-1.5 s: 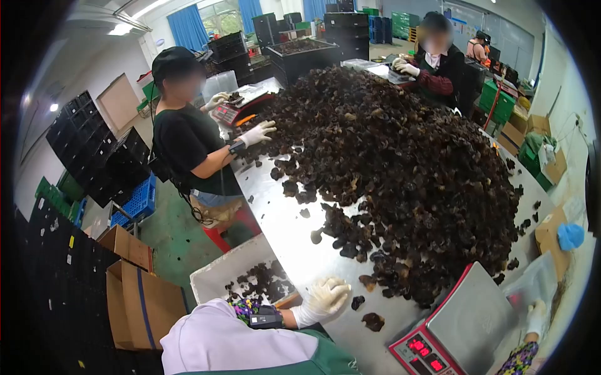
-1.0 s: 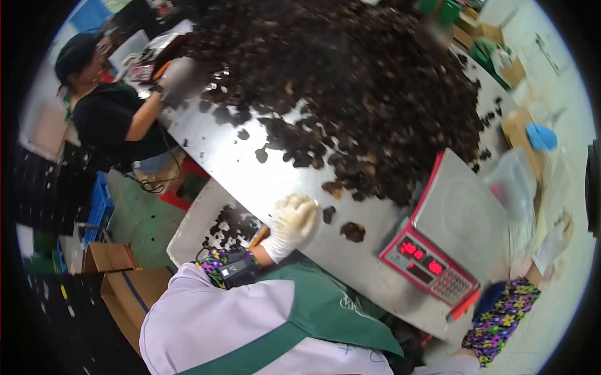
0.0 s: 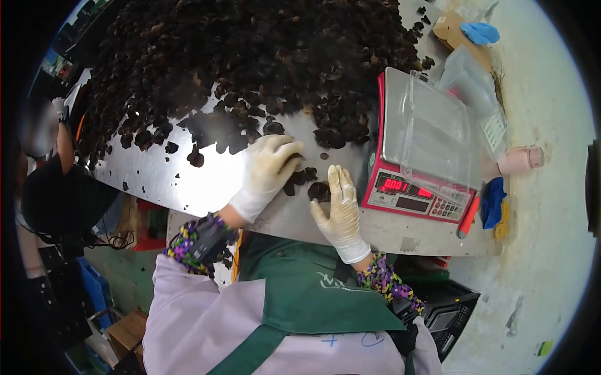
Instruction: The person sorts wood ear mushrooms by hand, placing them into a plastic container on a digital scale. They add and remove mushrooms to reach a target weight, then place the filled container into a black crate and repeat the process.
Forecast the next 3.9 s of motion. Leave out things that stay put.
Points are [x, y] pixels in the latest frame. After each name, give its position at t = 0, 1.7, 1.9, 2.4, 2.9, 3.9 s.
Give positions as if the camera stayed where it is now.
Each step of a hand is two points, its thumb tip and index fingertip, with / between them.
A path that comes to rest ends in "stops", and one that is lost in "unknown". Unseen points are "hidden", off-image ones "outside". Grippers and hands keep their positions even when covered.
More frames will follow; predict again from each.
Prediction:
large handful of wood ear mushrooms: hidden [267, 154] [269, 155] [267, 153] [277, 167] [428, 144]
left hand: [297, 159]/[300, 147] [255, 132]/[252, 115] [247, 155]/[238, 129] [250, 163]/[222, 129] [278, 160]/[273, 146] [445, 103]/[446, 102]

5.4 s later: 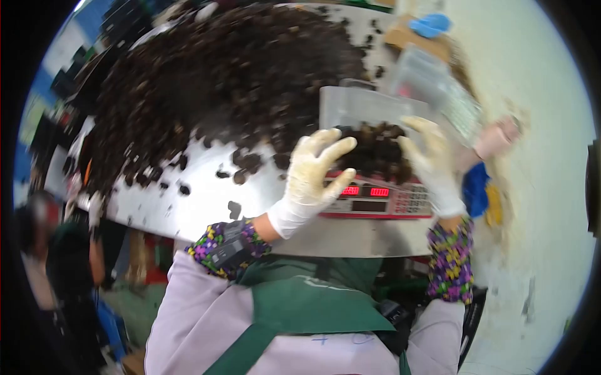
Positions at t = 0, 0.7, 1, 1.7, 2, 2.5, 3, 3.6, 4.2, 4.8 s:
clear plastic clamshell container: [371, 136] [371, 136] [371, 136] [371, 136] [371, 136] [371, 136] [371, 136] [381, 136] [376, 148] [383, 164]
large handful of wood ear mushrooms: [374, 152] [374, 152] [374, 152] [374, 152] [374, 152] [374, 152] [374, 152] [374, 152] [380, 148] [404, 173]
left hand: [347, 172]/[347, 139] [251, 163]/[250, 158] [267, 145]/[268, 139] [308, 130]/[311, 118] [332, 142]/[338, 129] [300, 138]/[305, 135] [329, 157]/[331, 136] [340, 154]/[342, 133] [332, 156]/[333, 147] [359, 198]/[359, 186]
right hand: [406, 141]/[407, 124] [434, 195]/[432, 183] [432, 200]/[431, 190] [438, 208]/[438, 198] [427, 197]/[427, 186] [431, 194]/[429, 183] [435, 184]/[433, 172] [437, 109]/[419, 107] [410, 181]/[407, 182] [424, 204]/[428, 192]

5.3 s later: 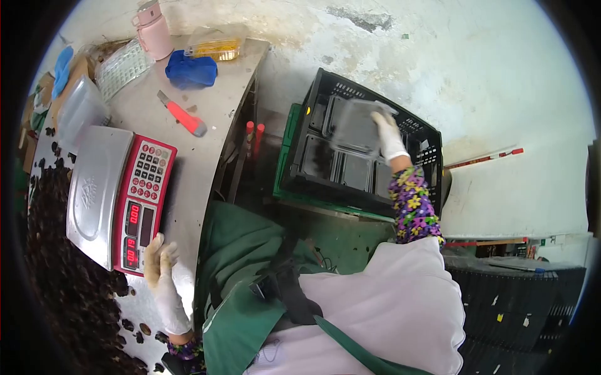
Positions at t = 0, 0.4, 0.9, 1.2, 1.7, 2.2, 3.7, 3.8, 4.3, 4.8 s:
clear plastic clamshell container: [359, 127] [343, 118] hidden hidden hidden hidden hidden hidden hidden hidden
clear plastic clamshell container: hidden hidden hidden [84, 106] [68, 145] [88, 210] stops
a few wood ear mushroom pieces: hidden hidden [142, 333] [142, 333] [145, 331] [157, 331] [92, 223] stops
handful of wood ear mushrooms: hidden hidden hidden hidden hidden hidden [131, 315] [131, 315] [132, 312] [142, 322]
brown wood ear mushroom piece: hidden hidden hidden hidden hidden hidden [105, 290] [105, 290] [114, 299] [123, 307]
left hand: [165, 252]/[158, 237] [143, 317]/[135, 312] [165, 351]/[158, 355] [165, 350]/[158, 354] [130, 333]/[118, 335] [159, 329]/[145, 329] [148, 341]/[143, 342] [148, 344]/[143, 345] [135, 322]/[120, 323] [159, 337]/[146, 340]
right hand: [372, 113]/[375, 109] [357, 100]/[374, 91] [78, 104]/[69, 105] [83, 105]/[81, 100] [67, 158]/[66, 152] [117, 234]/[99, 233] [157, 306]/[138, 309] [152, 302]/[131, 303] [118, 289]/[101, 285] [142, 309]/[129, 315]

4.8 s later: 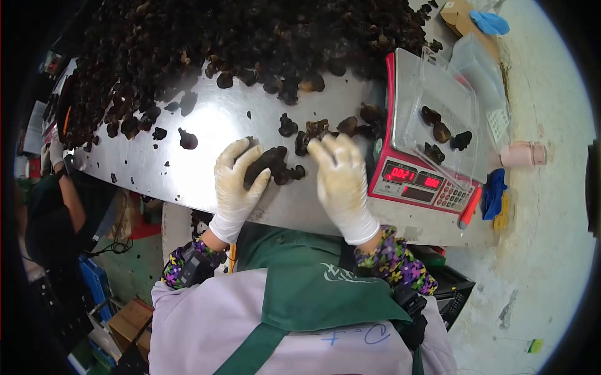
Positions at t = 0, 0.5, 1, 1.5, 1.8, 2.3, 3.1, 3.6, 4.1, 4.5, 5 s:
handful of wood ear mushrooms: [296, 155] [292, 157] [298, 160] [284, 163] [284, 163] [284, 163] [285, 165] [296, 179] [303, 179] [292, 174] [295, 176]
brown wood ear mushroom piece: [318, 129] [318, 129] [319, 131] [307, 107] [230, 114] hidden hidden hidden hidden hidden hidden
left hand: [266, 172]/[259, 150] [266, 160]/[258, 137] [315, 131]/[313, 119] [295, 115]/[300, 95] [217, 124]/[224, 106] [166, 198]/[148, 188] [278, 178]/[265, 131] [288, 181]/[278, 128] [298, 177]/[299, 149] [287, 193]/[288, 175] [297, 181]/[296, 161]
right hand: [324, 165]/[315, 143] [354, 115]/[352, 105] [332, 170]/[329, 149] [325, 172]/[334, 142] [335, 166]/[333, 141] [323, 169]/[329, 144] [294, 184]/[304, 145] [317, 207]/[345, 164] [321, 206]/[328, 182] [311, 200]/[317, 189] [317, 190]/[324, 178]

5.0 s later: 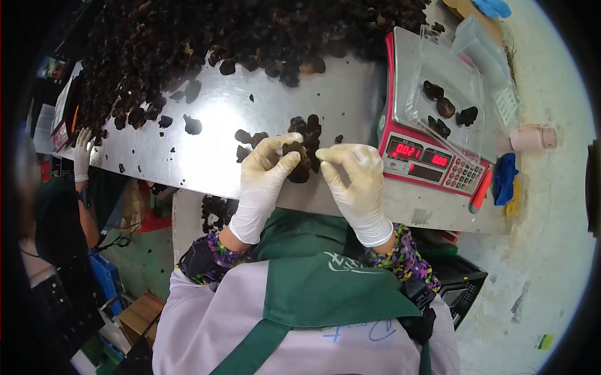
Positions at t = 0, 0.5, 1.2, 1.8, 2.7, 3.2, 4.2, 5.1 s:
handful of wood ear mushrooms: [293, 150] [293, 150] [283, 153] [297, 133] [447, 110] stops
large wood ear mushroom piece: hidden hidden hidden hidden hidden [284, 127] [236, 142] [224, 150]
left hand: [298, 157]/[297, 138] [308, 170]/[307, 156] [268, 169]/[244, 132] [285, 119]/[295, 120] [304, 15]/outside [290, 137]/[284, 101] [218, 148]/[213, 138] [234, 153]/[224, 127]
right hand: [318, 165]/[324, 153] [316, 167]/[321, 167] [311, 190]/[314, 144] [294, 152]/[294, 116] [346, 191]/[346, 165] [310, 188]/[306, 176] [286, 148]/[288, 142] [271, 164]/[261, 139]

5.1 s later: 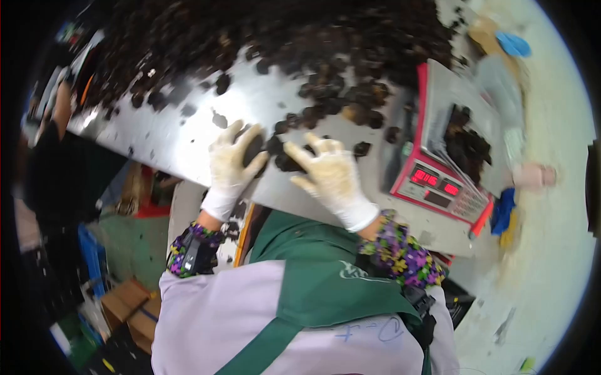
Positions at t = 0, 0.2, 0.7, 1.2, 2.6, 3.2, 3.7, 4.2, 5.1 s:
clear plastic clamshell container: [470, 136] [470, 136] [470, 136] [470, 136] [462, 124] [464, 137] [469, 129] [465, 129] [464, 138]
handful of wood ear mushrooms: [467, 145] [467, 145] [467, 145] [467, 145] [467, 145] [471, 135] [480, 145] stops
large wood ear mushroom piece: [253, 150] [253, 150] [376, 122] [505, 159] [505, 159] [505, 159] [505, 159] [505, 159] hidden
left hand: [261, 155]/[256, 127] [256, 142]/[256, 131] [370, 104]/[379, 91] [490, 157]/[500, 132] [450, 143]/[448, 90] [435, 100]/[428, 98] [443, 109]/[436, 106] [431, 116]/[434, 109] [437, 111]/[427, 109]
right hand: [300, 172]/[294, 146] [309, 167]/[304, 159] [411, 167]/[422, 152] [495, 191]/[509, 180] [507, 121]/[495, 115] [480, 180]/[492, 164] [496, 173]/[502, 163] [493, 153]/[496, 151] [516, 147]/[503, 134]

